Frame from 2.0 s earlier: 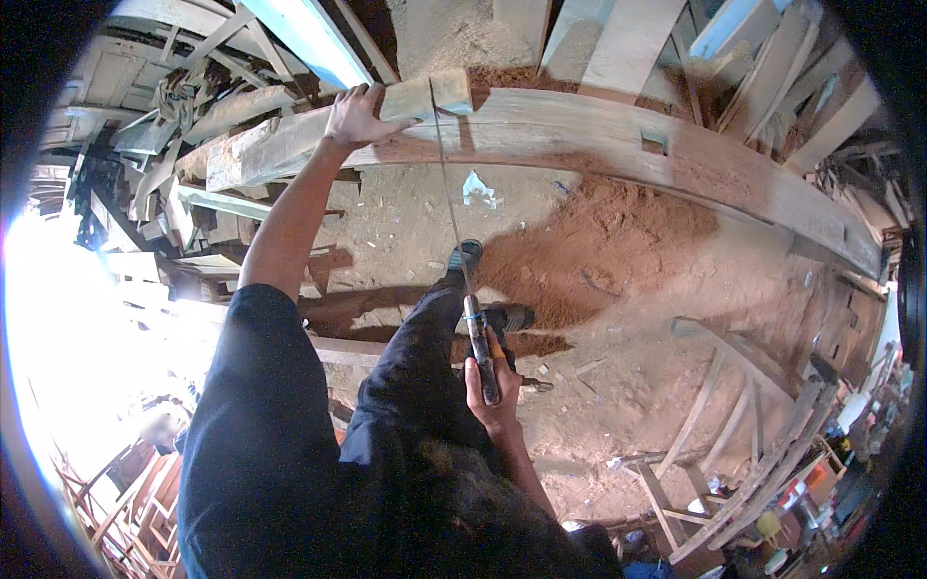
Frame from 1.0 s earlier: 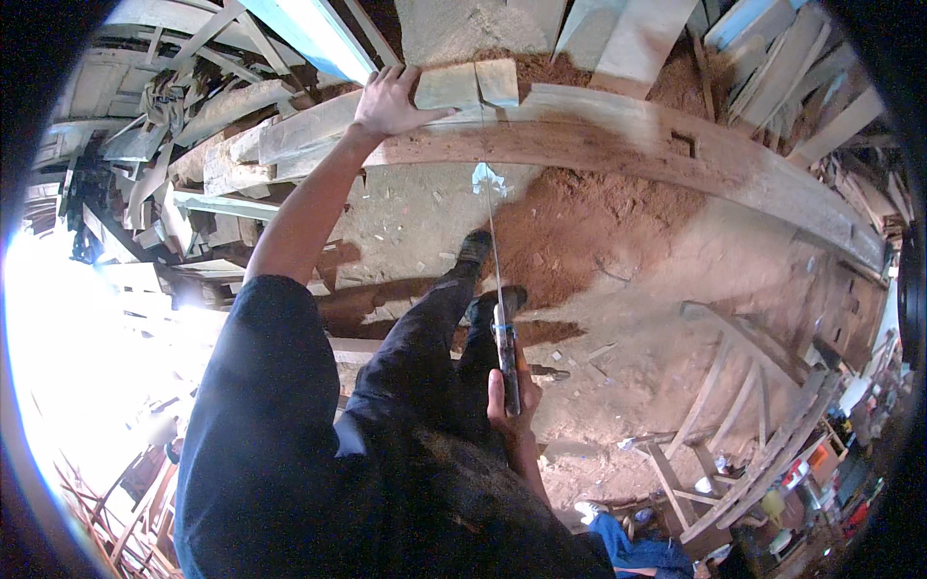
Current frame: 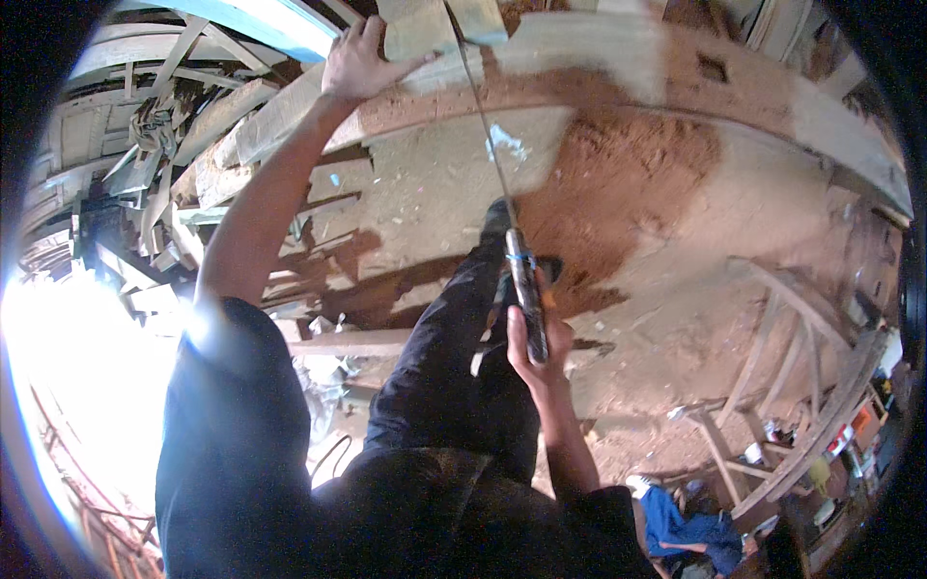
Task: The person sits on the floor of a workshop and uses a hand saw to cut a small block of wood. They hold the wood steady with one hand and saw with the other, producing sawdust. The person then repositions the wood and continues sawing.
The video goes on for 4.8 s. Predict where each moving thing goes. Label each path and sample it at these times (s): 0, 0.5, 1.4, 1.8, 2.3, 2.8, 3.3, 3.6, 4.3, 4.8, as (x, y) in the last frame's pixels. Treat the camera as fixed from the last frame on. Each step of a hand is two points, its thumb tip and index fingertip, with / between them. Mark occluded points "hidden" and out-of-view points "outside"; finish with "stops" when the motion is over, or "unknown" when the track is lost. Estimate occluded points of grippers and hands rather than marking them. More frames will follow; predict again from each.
hand saw: (508, 210) (514, 233) (530, 241) (526, 221) (527, 222) (514, 195) (509, 197) (560, 269) (540, 250) (546, 230)
thick wooden plank: (330, 80) (323, 83) (326, 83) (317, 84) (321, 80) (320, 79) (329, 76) (348, 95) (387, 78) (371, 88)
left hand: (428, 63)/(382, 31) (421, 58)/(380, 23) (422, 50)/(382, 22) (418, 51)/(380, 21) (423, 53)/(377, 23) (411, 49)/(371, 26) (419, 55)/(377, 34) (453, 90)/(432, 52) (479, 60)/(451, 26) (480, 59)/(451, 26)
right hand: (518, 314)/(539, 277) (521, 333)/(543, 294) (535, 331)/(556, 293) (533, 313)/(555, 275) (538, 322)/(559, 283) (529, 297)/(553, 251) (519, 305)/(541, 260) (577, 397)/(602, 348) (525, 400)/(561, 356) (558, 397)/(589, 339)

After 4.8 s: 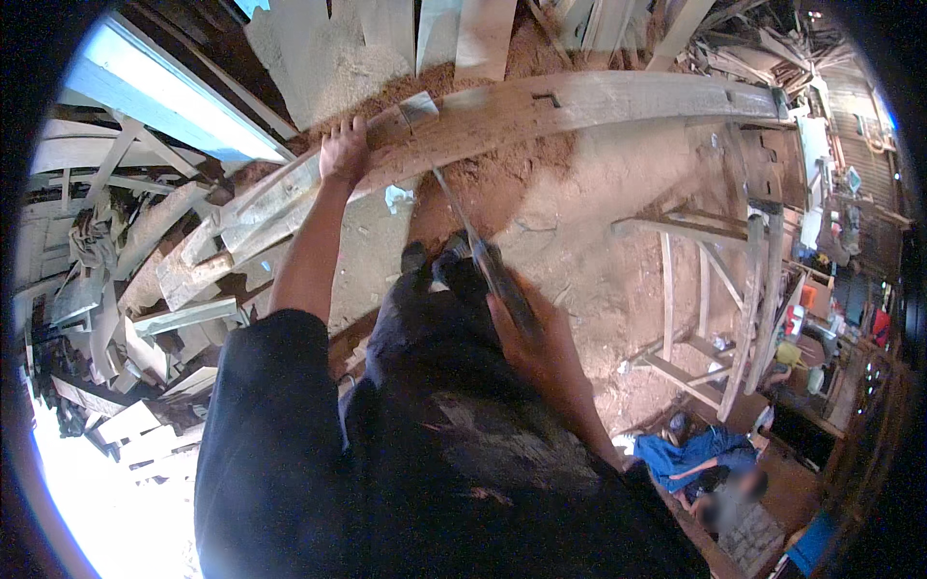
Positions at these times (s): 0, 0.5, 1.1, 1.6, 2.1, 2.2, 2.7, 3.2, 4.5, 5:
hand saw: (471, 234) (491, 213) (464, 185) (474, 204) (473, 198) (470, 194) (483, 221) (496, 225) (474, 268) (475, 278)
thick wooden plank: (310, 177) (305, 172) (312, 179) (329, 176) (324, 170) (324, 169) (323, 168) (321, 169) (317, 173) (316, 165)
left hand: (384, 139)/(360, 117) (380, 144)/(351, 117) (374, 141)/(354, 119) (402, 142)/(381, 113) (402, 148)/(381, 110) (400, 152)/(381, 115) (395, 146)/(378, 116) (373, 116)/(367, 108) (386, 129)/(373, 112) (389, 123)/(371, 110)
right hand: (505, 305)/(508, 277) (524, 276)/(525, 248) (494, 259)/(503, 226) (500, 281)/(512, 242) (510, 276)/(518, 248) (511, 273)/(519, 247) (525, 318)/(533, 284) (529, 306)/(537, 265) (496, 348)/(506, 317) (483, 344)/(495, 306)

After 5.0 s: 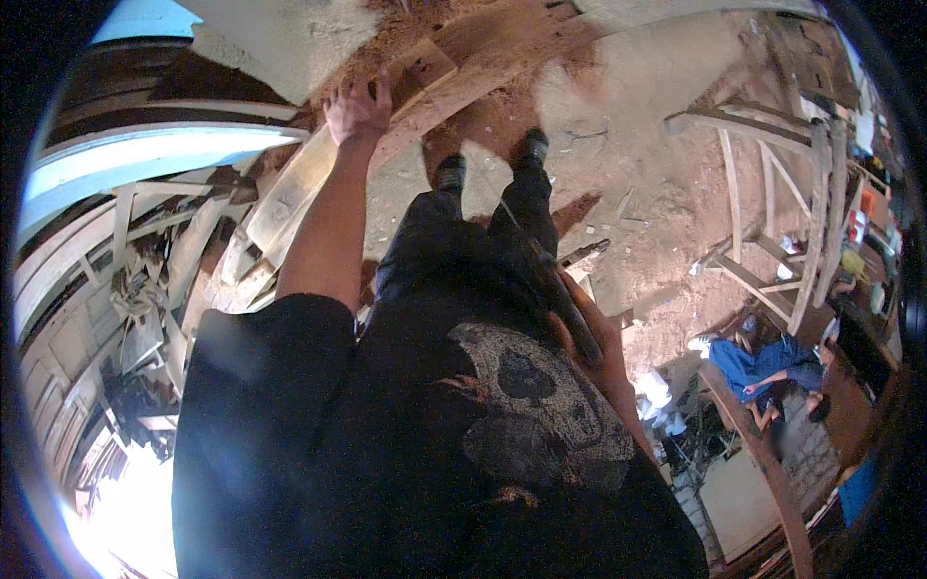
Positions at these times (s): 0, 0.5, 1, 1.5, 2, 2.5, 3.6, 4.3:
hand saw: (526, 239) (515, 234) (518, 231) (530, 228) (541, 213) (518, 188) (482, 157) (487, 185)
left hand: (384, 79)/(361, 71) (382, 79)/(359, 80) (369, 73)/(351, 78) (373, 68)/(349, 79) (378, 68)/(352, 73) (403, 85)/(355, 68) (398, 93)/(355, 58) (392, 101)/(376, 76)
right hand: (546, 311)/(553, 266) (554, 312)/(559, 270) (568, 322)/(575, 276) (573, 323)/(582, 276) (574, 323)/(588, 282) (556, 296)/(570, 257) (526, 243)/(536, 208) (543, 303)/(557, 267)

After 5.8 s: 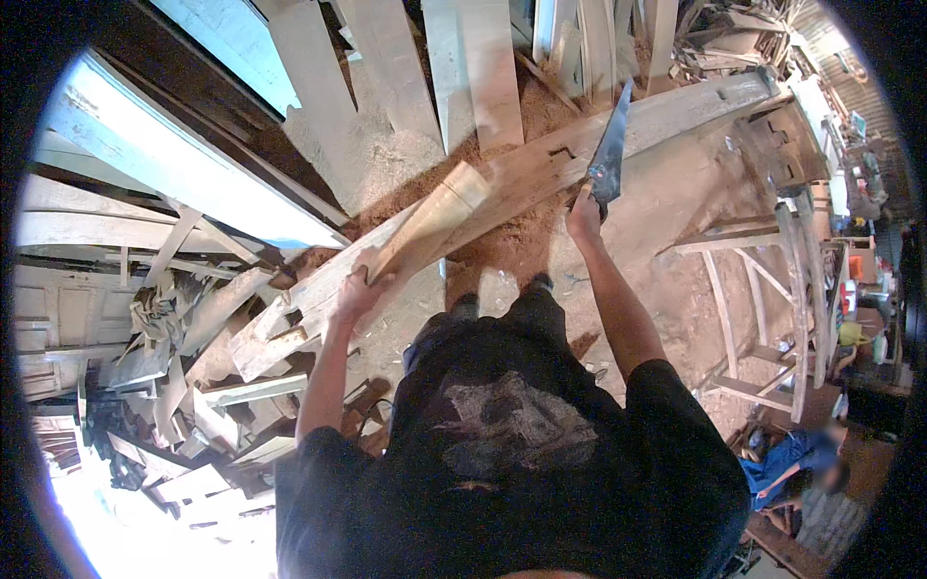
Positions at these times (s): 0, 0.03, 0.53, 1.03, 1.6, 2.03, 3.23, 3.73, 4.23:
hand saw: (608, 156) (608, 152) (603, 199) (558, 243) (558, 243) (558, 243) (558, 243) (558, 243) (560, 266)
thick wooden plank: (423, 229) (424, 225) (447, 190) (515, 161) (537, 250) (549, 258) (604, 429) (611, 389) (633, 368)
left hand: (392, 277)/(367, 274) (394, 276)/(372, 277) (415, 253)/(401, 260) (494, 203)/(492, 212) (540, 266)/(534, 292) (549, 269)/(536, 278) (468, 330)/(454, 324) (499, 270)/(499, 255) (490, 261)/(499, 253)
right hand: (569, 207)/(593, 179) (568, 207)/(594, 180) (555, 175)/(562, 165) (485, 268)/(493, 252) (551, 320)/(563, 325) (569, 302)/(562, 308) (607, 447)/(604, 456) (600, 413)/(605, 430) (632, 366)/(642, 370)

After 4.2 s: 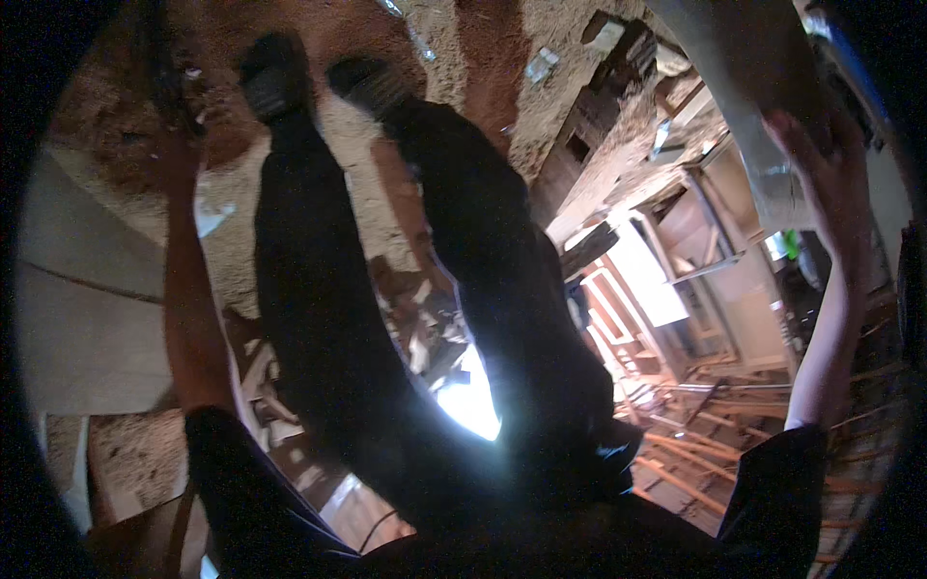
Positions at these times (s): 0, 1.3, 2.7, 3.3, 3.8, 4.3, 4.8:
hand saw: (167, 72) hidden (771, 427) (601, 146) (605, 128) (716, 204) (716, 204)
thick wooden plank: (760, 87) hidden hidden outside outside outside (656, 77)
left hand: (195, 135)/(176, 118) (869, 446)/(875, 443) (756, 297)/(740, 287) (617, 126)/(605, 134) (611, 102)/(589, 111) (638, 98)/(613, 95) (697, 155)/(665, 153)
right hand: (765, 113)/(781, 71) (569, 394)/(488, 393) unknown

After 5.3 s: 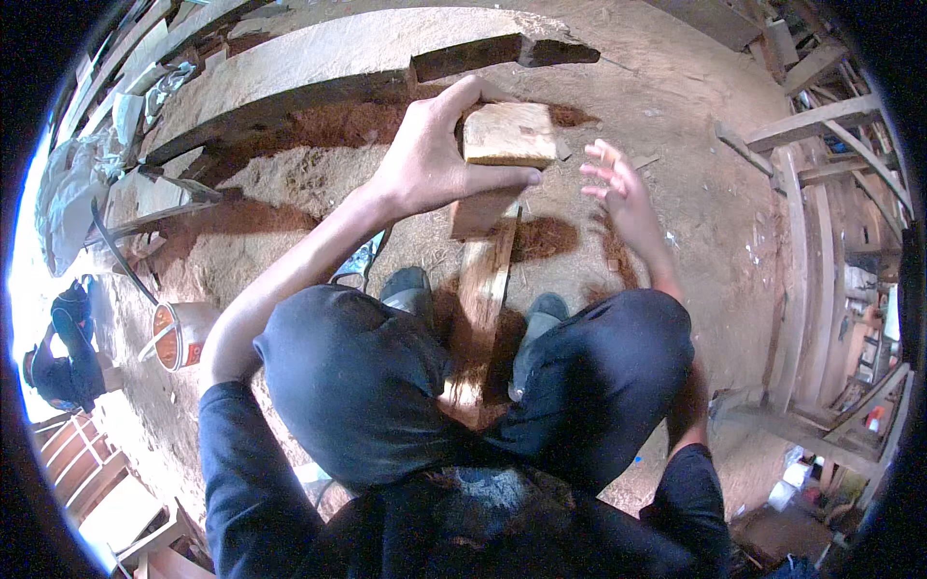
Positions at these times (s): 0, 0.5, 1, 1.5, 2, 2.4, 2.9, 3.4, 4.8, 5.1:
hand saw: (362, 258) (362, 258) (362, 258) (362, 258) (362, 258) (362, 258) (362, 258) (362, 258) (358, 233) (378, 225)
thick wooden plank: (495, 166) (468, 173) (460, 163) (485, 157) (567, 200) (535, 235) (533, 228) (512, 236) (489, 241) (489, 241)
left hand: (523, 178)/(505, 108) (490, 148)/(458, 98) (483, 131)/(461, 84) (494, 169)/(474, 111) (568, 230)/(586, 194) (560, 248)/(570, 232) (494, 246)/(510, 205) (464, 252)/(475, 215) (331, 266)/(345, 273) (338, 255)/(353, 259)
right hand: (594, 173)/(588, 145) (481, 124)/(495, 124) (481, 100)/(483, 99) (526, 97)/(517, 101) (655, 230)/(662, 220) (645, 238)/(647, 230) (678, 230)/(667, 227) (618, 357)/(610, 359) (595, 373)/(591, 373) (618, 360)/(613, 357)

